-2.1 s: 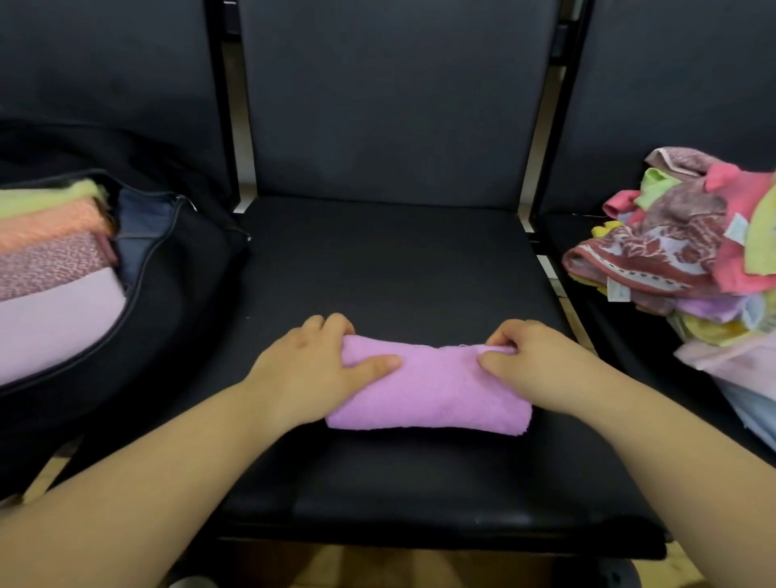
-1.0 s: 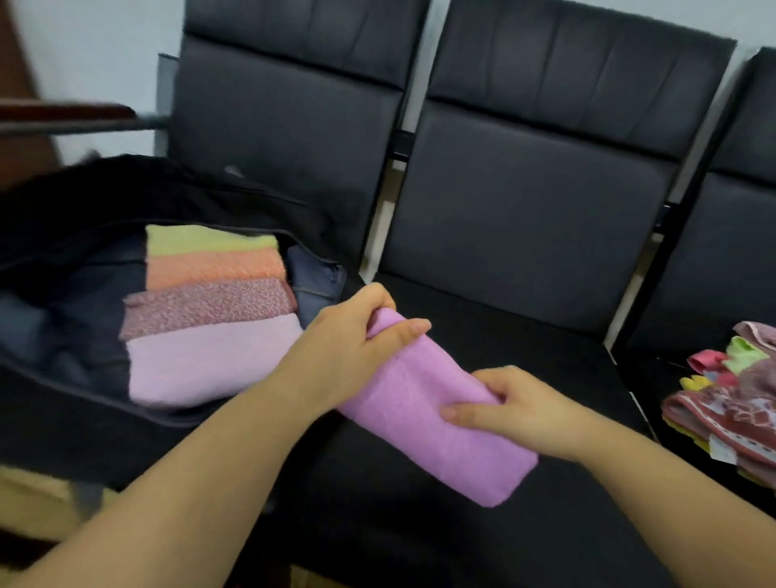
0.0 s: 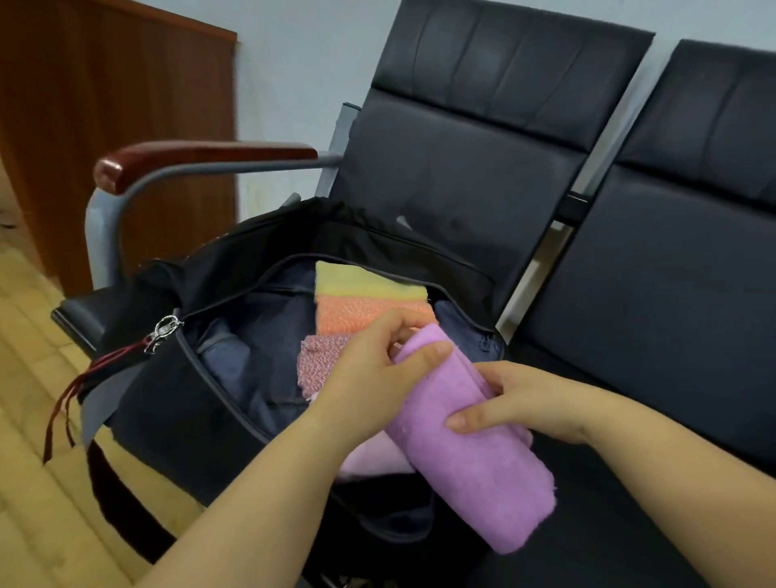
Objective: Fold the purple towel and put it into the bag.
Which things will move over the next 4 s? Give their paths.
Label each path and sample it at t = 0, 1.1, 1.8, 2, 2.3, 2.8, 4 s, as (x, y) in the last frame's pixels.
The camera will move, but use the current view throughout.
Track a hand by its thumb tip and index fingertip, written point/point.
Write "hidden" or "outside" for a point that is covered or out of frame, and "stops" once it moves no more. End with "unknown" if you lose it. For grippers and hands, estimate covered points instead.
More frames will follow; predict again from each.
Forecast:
purple towel: (467, 439) (275, 342) (241, 357) (242, 362) (267, 390) (270, 375) (378, 429)
left hand: (442, 341)/(441, 325) (211, 391)/(213, 395) (183, 396)/(185, 402) (188, 396)/(186, 406) (303, 360)/(304, 337) (296, 391)/(303, 345) outside/(667, 422)
right hand: (440, 433)/(426, 402) (314, 311)/(326, 308) (249, 405)/(259, 391) (263, 421)/(270, 411) (300, 385)/(304, 372) (337, 413)/(342, 360) (754, 555)/(748, 477)

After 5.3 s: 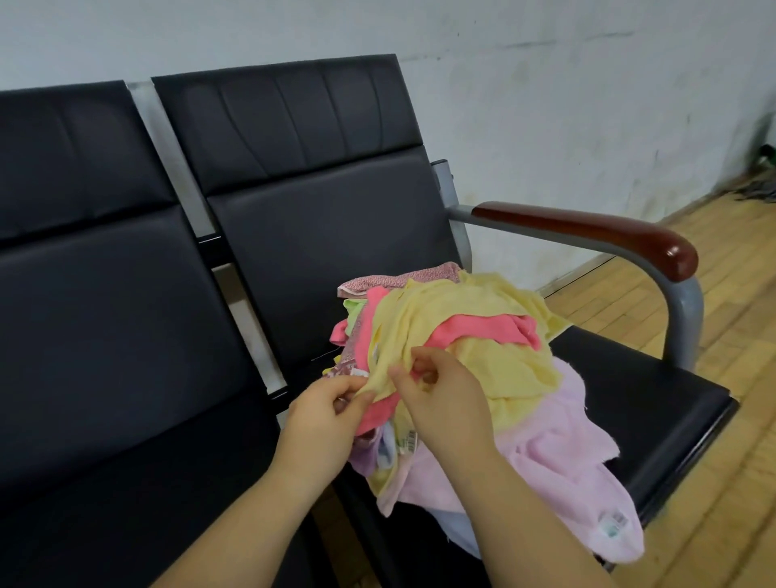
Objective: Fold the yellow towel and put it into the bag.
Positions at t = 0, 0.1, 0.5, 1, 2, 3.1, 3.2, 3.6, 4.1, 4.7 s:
yellow towel: (418, 318) (419, 318) (443, 318) (427, 354) (256, 489) outside outside outside outside hidden
left hand: (374, 388)/(384, 383) (376, 380)/(389, 375) (423, 388)/(433, 403) (386, 357)/(402, 349) (163, 524)/(219, 496) outside outside outside outside unknown
right hand: (391, 358)/(408, 343) (397, 350)/(410, 344) (436, 322)/(434, 325) (377, 385)/(365, 396) (278, 436)/(308, 367) outside outside outside outside outside

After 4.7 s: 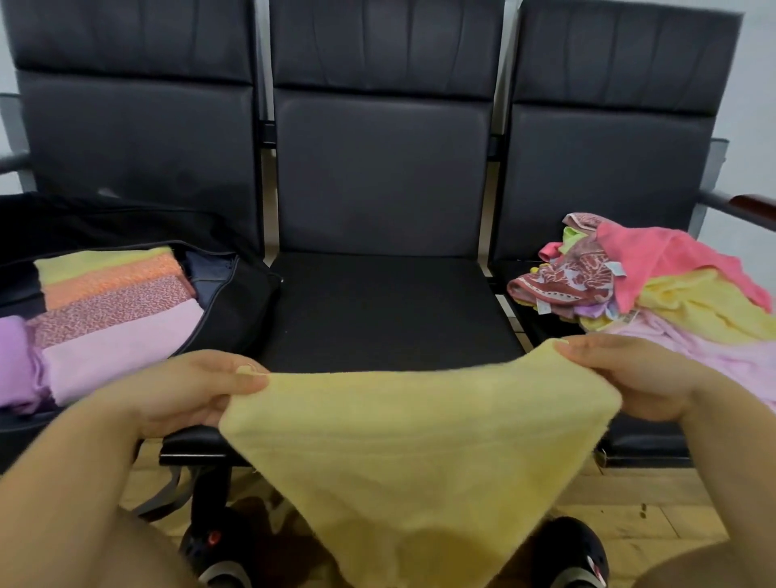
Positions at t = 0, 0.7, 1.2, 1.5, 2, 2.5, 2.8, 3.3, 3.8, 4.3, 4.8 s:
yellow towel: (418, 467) (418, 405) (399, 379) (395, 352) (396, 343) (403, 366) (408, 382) (412, 390) (410, 400) (413, 393) (408, 386)
left hand: (277, 387)/(272, 397) (314, 304)/(311, 316) (359, 321)/(333, 296) (361, 294)/(335, 270) (353, 272)/(341, 290) (324, 322)/(303, 307) (313, 370)/(285, 365) (303, 353)/(303, 347) (293, 388)/(301, 369) (256, 317)/(287, 327) (271, 292)/(264, 316)
right hand: (546, 350)/(530, 370) (505, 319)/(508, 318) (439, 315)/(457, 293) (433, 293)/(449, 277) (436, 276)/(449, 285) (477, 340)/(487, 303) (505, 363)/(535, 362) (517, 351)/(516, 347) (526, 392)/(520, 372) (565, 310)/(540, 330) (530, 291)/(533, 309)

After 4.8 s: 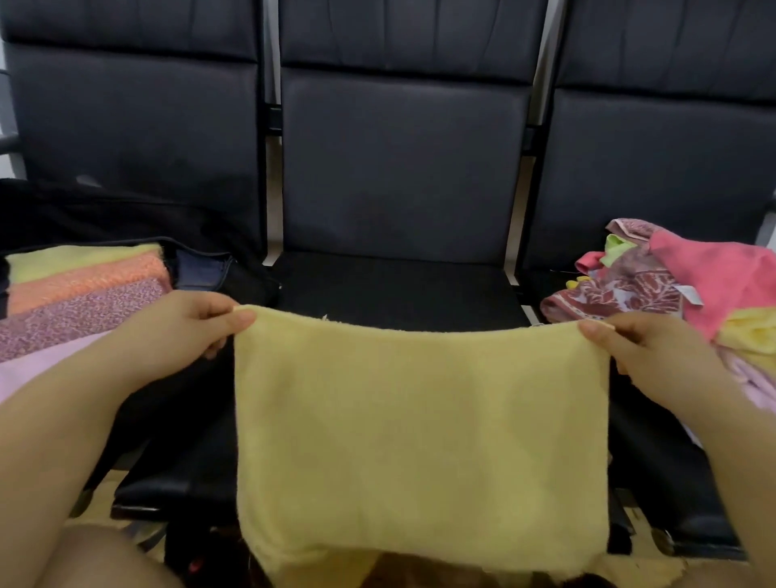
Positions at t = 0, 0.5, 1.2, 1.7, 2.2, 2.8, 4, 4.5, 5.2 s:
yellow towel: (421, 443) (421, 390) (419, 357) (421, 356) (422, 370) (418, 365) (428, 424) (417, 370) (427, 399)
left hand: (256, 312)/(246, 343) (346, 334)/(308, 278) (317, 371)/(284, 354) (300, 342)/(291, 364) (288, 423)/(260, 434) (266, 400)/(276, 404) (273, 290)/(288, 277) (276, 271)/(285, 251) (304, 407)/(304, 411)
right hand: (583, 323)/(585, 348) (477, 333)/(533, 270) (520, 395)/(550, 366) (557, 380)/(567, 387) (554, 438)/(572, 438) (555, 427)/(557, 422) (593, 295)/(581, 281) (566, 281)/(559, 259) (589, 376)/(571, 372)

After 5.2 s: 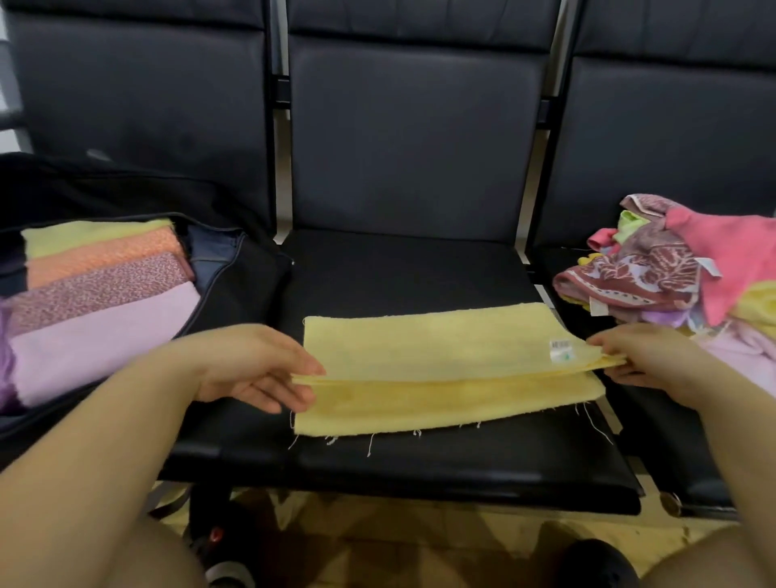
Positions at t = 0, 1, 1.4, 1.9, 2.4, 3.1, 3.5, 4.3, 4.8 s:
yellow towel: (443, 370) (435, 371) (429, 374) (444, 391) (503, 364) (493, 377) (482, 374) (437, 366) (435, 384)
left hand: (323, 375)/(322, 380) (311, 406)/(309, 402) (294, 410)/(297, 364) (337, 327)/(337, 324) (470, 262)/(469, 270) (435, 400)/(405, 379) (419, 395)/(418, 382) (372, 310)/(367, 334) (395, 331)/(361, 363)
right hand: (603, 348)/(584, 345) (291, 434)/(304, 402) (322, 396)/(341, 394) (450, 368)/(456, 374) (575, 344)/(582, 355) (520, 356)/(518, 325) (501, 435)/(496, 390) (489, 350)/(492, 354) (481, 370)/(479, 365)

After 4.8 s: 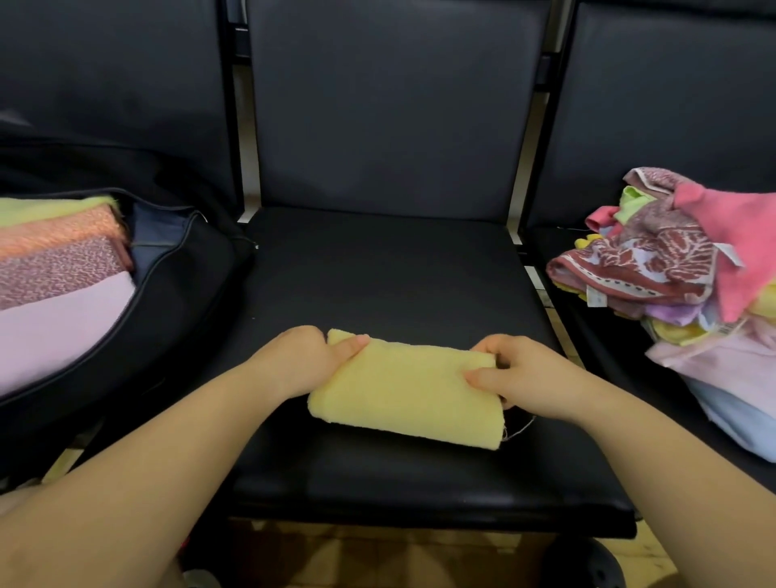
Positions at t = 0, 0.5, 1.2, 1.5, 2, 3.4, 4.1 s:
yellow towel: (410, 390) (424, 425) (316, 412) (234, 380) (42, 279) outside outside
left hand: (365, 330)/(327, 366) (394, 362)/(364, 353) (289, 323)/(281, 298) (218, 281)/(193, 282) outside outside outside
right hand: (463, 374)/(461, 368) (468, 412)/(464, 392) (270, 391)/(275, 362) (198, 382)/(197, 347) (81, 286)/(94, 261) outside outside

